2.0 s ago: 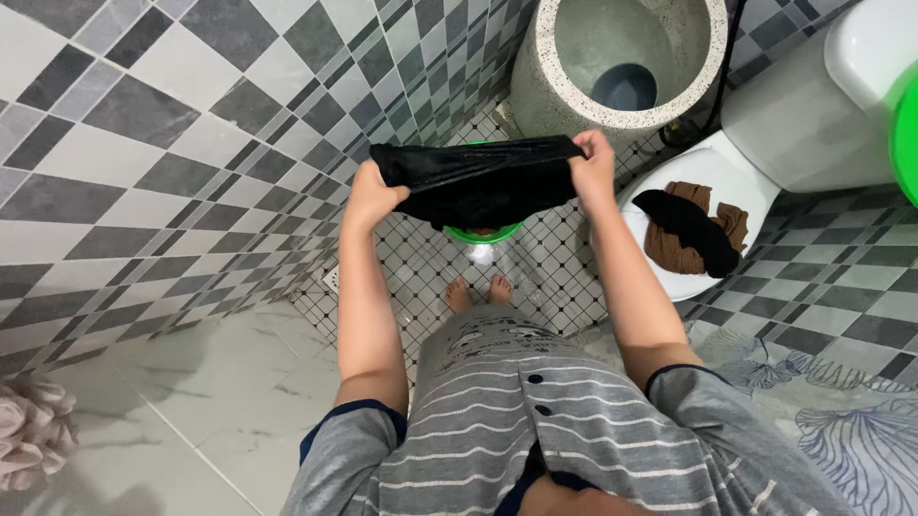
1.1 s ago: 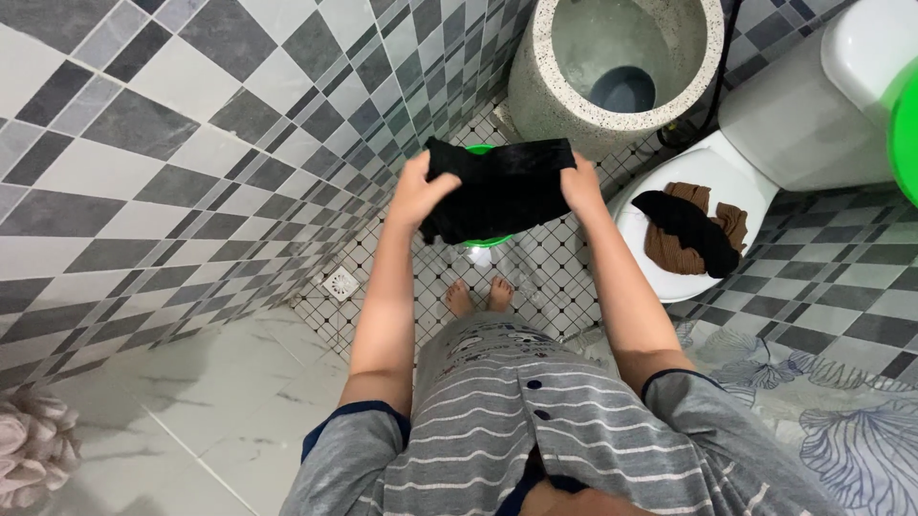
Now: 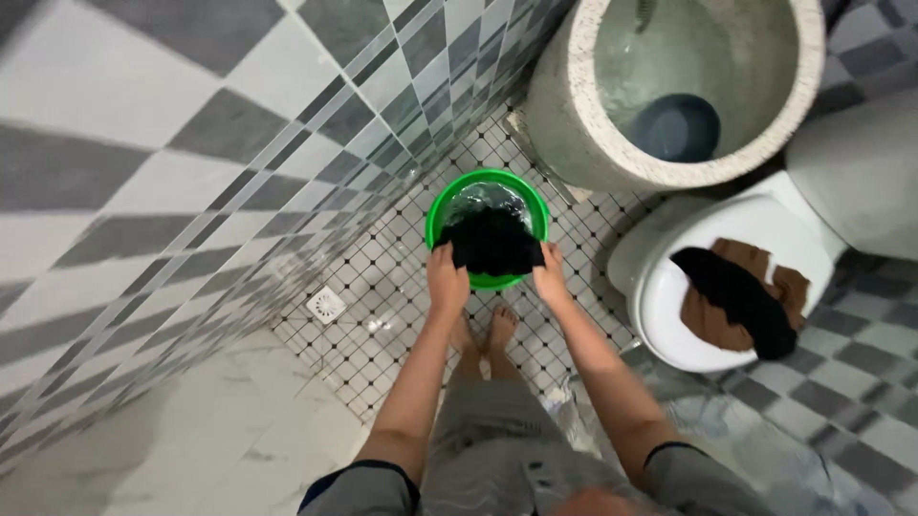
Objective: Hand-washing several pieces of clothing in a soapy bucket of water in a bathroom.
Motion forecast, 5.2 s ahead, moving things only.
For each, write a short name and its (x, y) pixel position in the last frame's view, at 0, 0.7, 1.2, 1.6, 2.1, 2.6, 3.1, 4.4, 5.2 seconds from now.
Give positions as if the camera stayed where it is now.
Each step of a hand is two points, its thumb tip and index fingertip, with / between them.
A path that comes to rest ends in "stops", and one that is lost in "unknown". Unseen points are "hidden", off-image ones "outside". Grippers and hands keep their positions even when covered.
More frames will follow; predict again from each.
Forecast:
large black garment: (491, 244) (493, 243) (492, 263) (482, 238) (498, 274) (493, 250) (503, 251) (519, 270) (489, 249)
left hand: (460, 257)/(453, 236) (486, 258)/(482, 230) (475, 259)/(472, 258) (445, 246)/(444, 239) (430, 271)/(442, 277) (482, 271)/(466, 238) (498, 245)/(494, 235) (449, 280)/(452, 265) (487, 254)/(481, 255)
right hand: (533, 252)/(536, 238) (504, 269)/(510, 238) (506, 267)/(510, 247) (522, 263)/(523, 252) (569, 289)/(568, 284) (522, 274)/(525, 241) (514, 266)/(518, 255) (639, 269)/(637, 265) (495, 276)/(502, 268)

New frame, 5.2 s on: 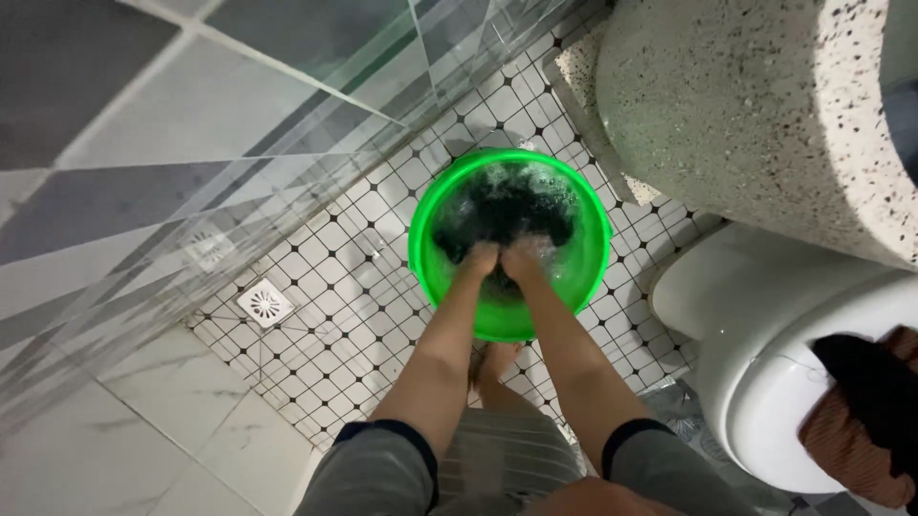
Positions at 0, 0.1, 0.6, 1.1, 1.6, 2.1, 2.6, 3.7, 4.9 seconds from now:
large black garment: (501, 224) (496, 217) (503, 245) outside (513, 194) (488, 166) (467, 196) (721, 276) (505, 326)
left hand: (502, 239)/(491, 235) (502, 247)/(497, 247) (459, 281)/(453, 255) outside (466, 228)/(458, 200) (491, 176)/(486, 171) (497, 257)/(502, 229) (511, 170)/(483, 147) (460, 471)/(454, 384)
right hand: (504, 255)/(513, 243) (504, 257)/(510, 247) (558, 282)/(560, 257) outside (589, 226)/(587, 190) (495, 207)/(499, 188) (479, 235)/(484, 210) outside (566, 186)/(481, 193)

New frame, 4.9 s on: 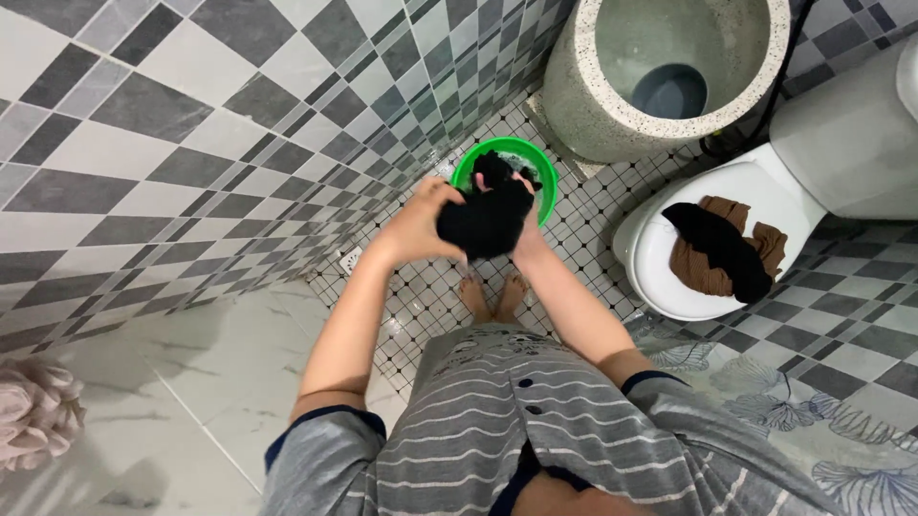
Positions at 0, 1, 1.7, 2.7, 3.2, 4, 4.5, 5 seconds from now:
large black garment: (488, 215) (476, 174) (496, 198) (488, 202) (490, 211) (506, 212) (509, 209) (517, 200)
left hand: (460, 261)/(460, 202) (478, 179)/(511, 181) (462, 207)/(482, 193) (477, 169)/(467, 169) (474, 162)/(481, 163) (440, 178)/(492, 166) (498, 166)/(494, 169) (510, 153)/(502, 163)
right hand: (520, 169)/(483, 170) (470, 210)/(464, 200) (485, 183)/(477, 189) (476, 215)/(496, 214) (492, 236)/(501, 225) (516, 243)/(530, 230) (513, 232)/(525, 223) (518, 217)/(530, 209)

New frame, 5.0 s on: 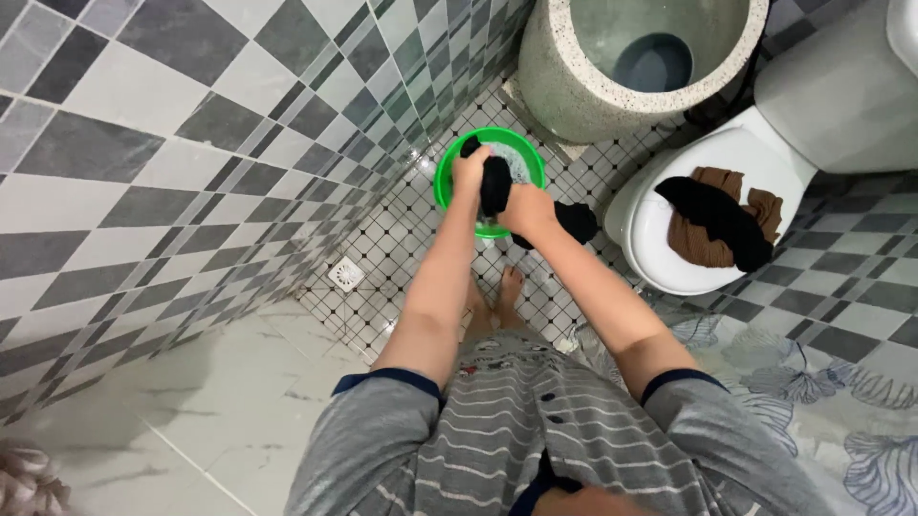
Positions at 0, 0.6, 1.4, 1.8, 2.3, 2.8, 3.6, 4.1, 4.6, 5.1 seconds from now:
large black garment: (499, 195) (774, 229) outside outside outside outside outside (782, 316) stops
small black garment: hidden hidden (500, 193) (500, 193) (500, 193) (500, 193) (500, 193) (500, 193) (500, 193) (477, 250)
left hand: (489, 146)/(481, 155) (579, 174)/(577, 169) (735, 188)/(688, 181) (736, 168)/(759, 153) (771, 174)/(786, 125) (778, 190)/(769, 137) (746, 203)/(744, 159) (603, 252)/(591, 213) (489, 265)/(474, 240) (474, 264)/(473, 247)
right hand: (502, 213)/(514, 204) (578, 246)/(611, 215) (721, 256)/(738, 214) (725, 199)/(719, 181) (736, 196)/(761, 173) (771, 198)/(802, 198) (768, 199)/(802, 199) (613, 244)/(635, 225) (513, 272)/(511, 248) (488, 261)/(479, 231)

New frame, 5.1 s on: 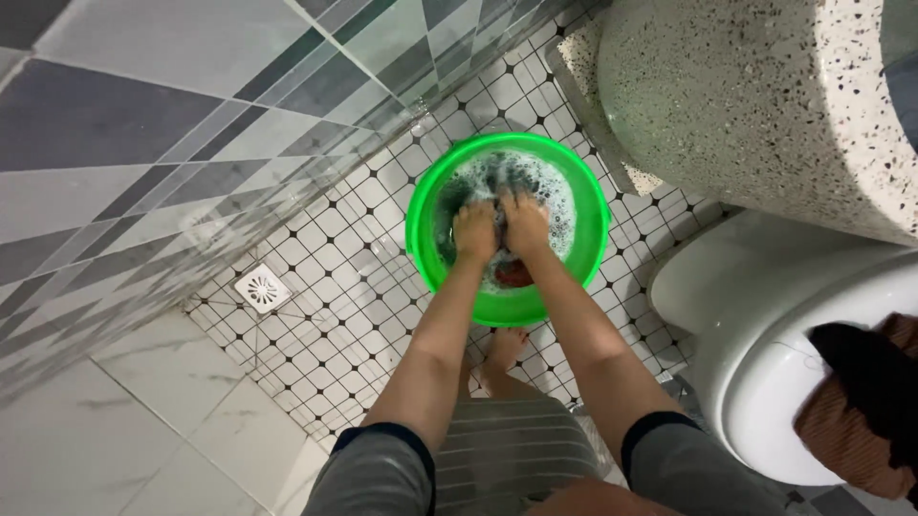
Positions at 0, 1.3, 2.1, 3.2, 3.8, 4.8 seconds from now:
small black garment: (498, 218) (631, 354) (754, 284) (623, 293) (638, 296) (661, 311)
left hand: (488, 227)/(486, 201) (648, 352)/(656, 339) unknown
right hand: (511, 229)/(499, 182) (637, 329)/(672, 283) (622, 221)/(613, 177) (687, 260)/(672, 229) (672, 224)/(690, 235) (664, 363)/(720, 333)

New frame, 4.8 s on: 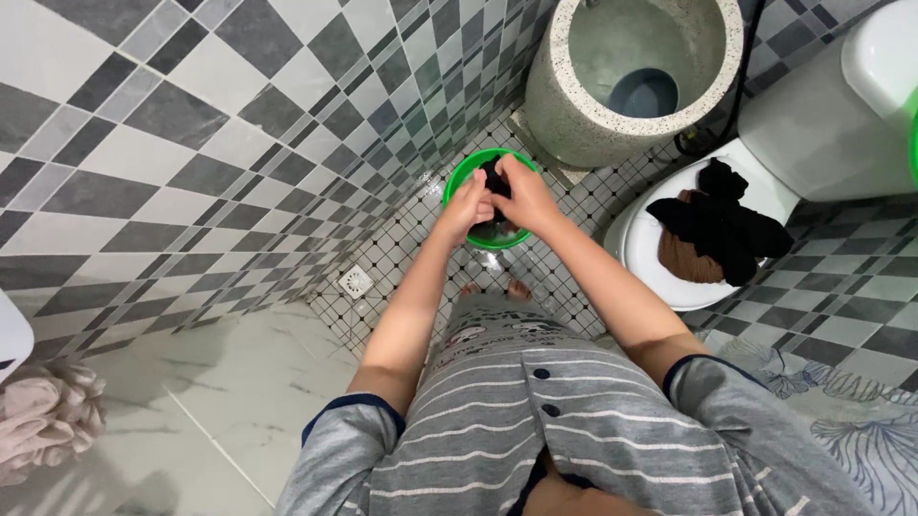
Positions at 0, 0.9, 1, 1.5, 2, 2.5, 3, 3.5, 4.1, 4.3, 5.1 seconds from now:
small black garment: (493, 186) (518, 207) (523, 209) (497, 218) (488, 194) (476, 215) (510, 257) (504, 261) (490, 223) (500, 204) (505, 253)
left hand: (478, 169)/(494, 177) (493, 215)/(494, 212) (494, 221)/(492, 209) (423, 224)/(399, 199) (412, 208)/(388, 177) (444, 221)/(432, 206) (496, 275)/(492, 241) (500, 274)/(478, 255) (439, 236)/(426, 203) (412, 234)/(405, 209) (499, 266)/(486, 240)
right hand: (489, 197)/(500, 172) (547, 193)/(532, 198) (563, 198)/(545, 200) (604, 219)/(594, 211) (580, 219)/(585, 155) (523, 255)/(523, 205) (511, 287)/(529, 255) (505, 291)/(520, 268) (550, 257)/(562, 207) (601, 258)/(621, 188) (511, 282)/(526, 252)

